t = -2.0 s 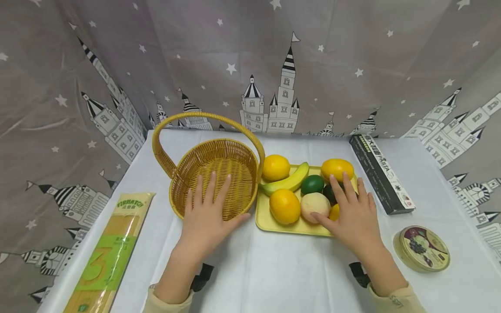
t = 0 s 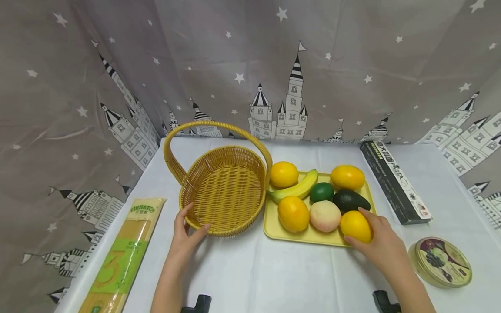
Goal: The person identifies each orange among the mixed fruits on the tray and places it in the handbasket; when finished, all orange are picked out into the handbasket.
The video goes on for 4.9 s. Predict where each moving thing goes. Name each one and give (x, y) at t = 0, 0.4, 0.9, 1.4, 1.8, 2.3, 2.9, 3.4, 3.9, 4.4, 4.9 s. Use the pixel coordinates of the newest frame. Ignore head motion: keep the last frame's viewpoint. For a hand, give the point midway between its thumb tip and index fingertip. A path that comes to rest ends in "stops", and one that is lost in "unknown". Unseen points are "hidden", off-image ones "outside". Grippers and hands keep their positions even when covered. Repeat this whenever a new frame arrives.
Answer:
orange: (355, 227) (356, 224) (330, 207) (273, 199) (237, 204) (226, 212) (225, 217) stops
right hand: (340, 222) (342, 217) (316, 202) (259, 196) (223, 202) (211, 212) (211, 215) (217, 210) (246, 187) (304, 160) (342, 156)

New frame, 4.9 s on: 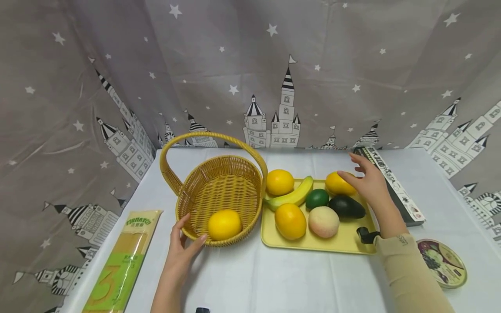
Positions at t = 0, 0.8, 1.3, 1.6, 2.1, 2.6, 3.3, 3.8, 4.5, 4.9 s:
orange: (341, 183) (341, 183) (341, 184) (341, 184) (342, 180) (334, 172) (308, 175) (273, 191) (253, 196) (223, 194)
right hand: (335, 162) (334, 175) unknown

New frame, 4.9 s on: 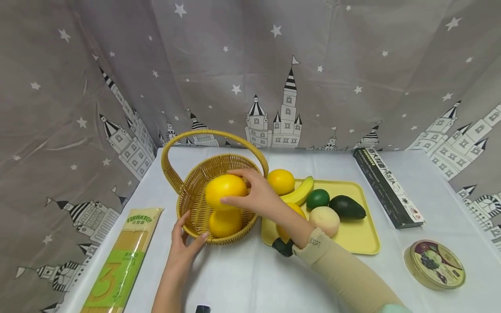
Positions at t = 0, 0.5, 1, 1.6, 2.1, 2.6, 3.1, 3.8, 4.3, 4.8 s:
orange: (226, 192) (205, 192) (201, 199) (201, 208) (203, 209) (204, 201) stops
right hand: (216, 186) (193, 184) (189, 192) (191, 199) (193, 200) (204, 195) (225, 198) (281, 199) (281, 204) (273, 211)

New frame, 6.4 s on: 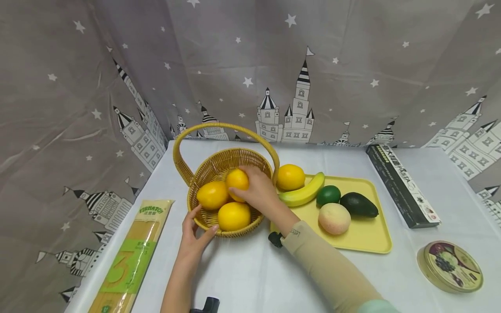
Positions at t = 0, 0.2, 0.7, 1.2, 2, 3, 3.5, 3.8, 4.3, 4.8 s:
orange: (239, 182) (239, 185) (241, 188) (242, 192) stops
orange: (290, 178) (290, 178) (290, 178) (290, 178) (289, 179) (298, 167) (287, 180) (254, 182) (223, 159) (227, 166)
right hand: (225, 177) (226, 180) (227, 184) (245, 181) (279, 161) (288, 158) (277, 169) (242, 171) (212, 148) (215, 158)

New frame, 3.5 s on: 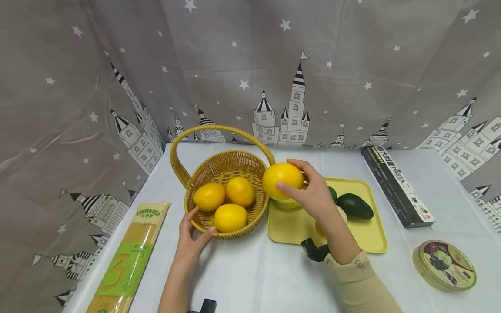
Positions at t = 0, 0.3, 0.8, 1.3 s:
orange: (283, 181) (250, 183) (220, 160) (224, 167)
right hand: (273, 170) (238, 172) (209, 150) (212, 160)

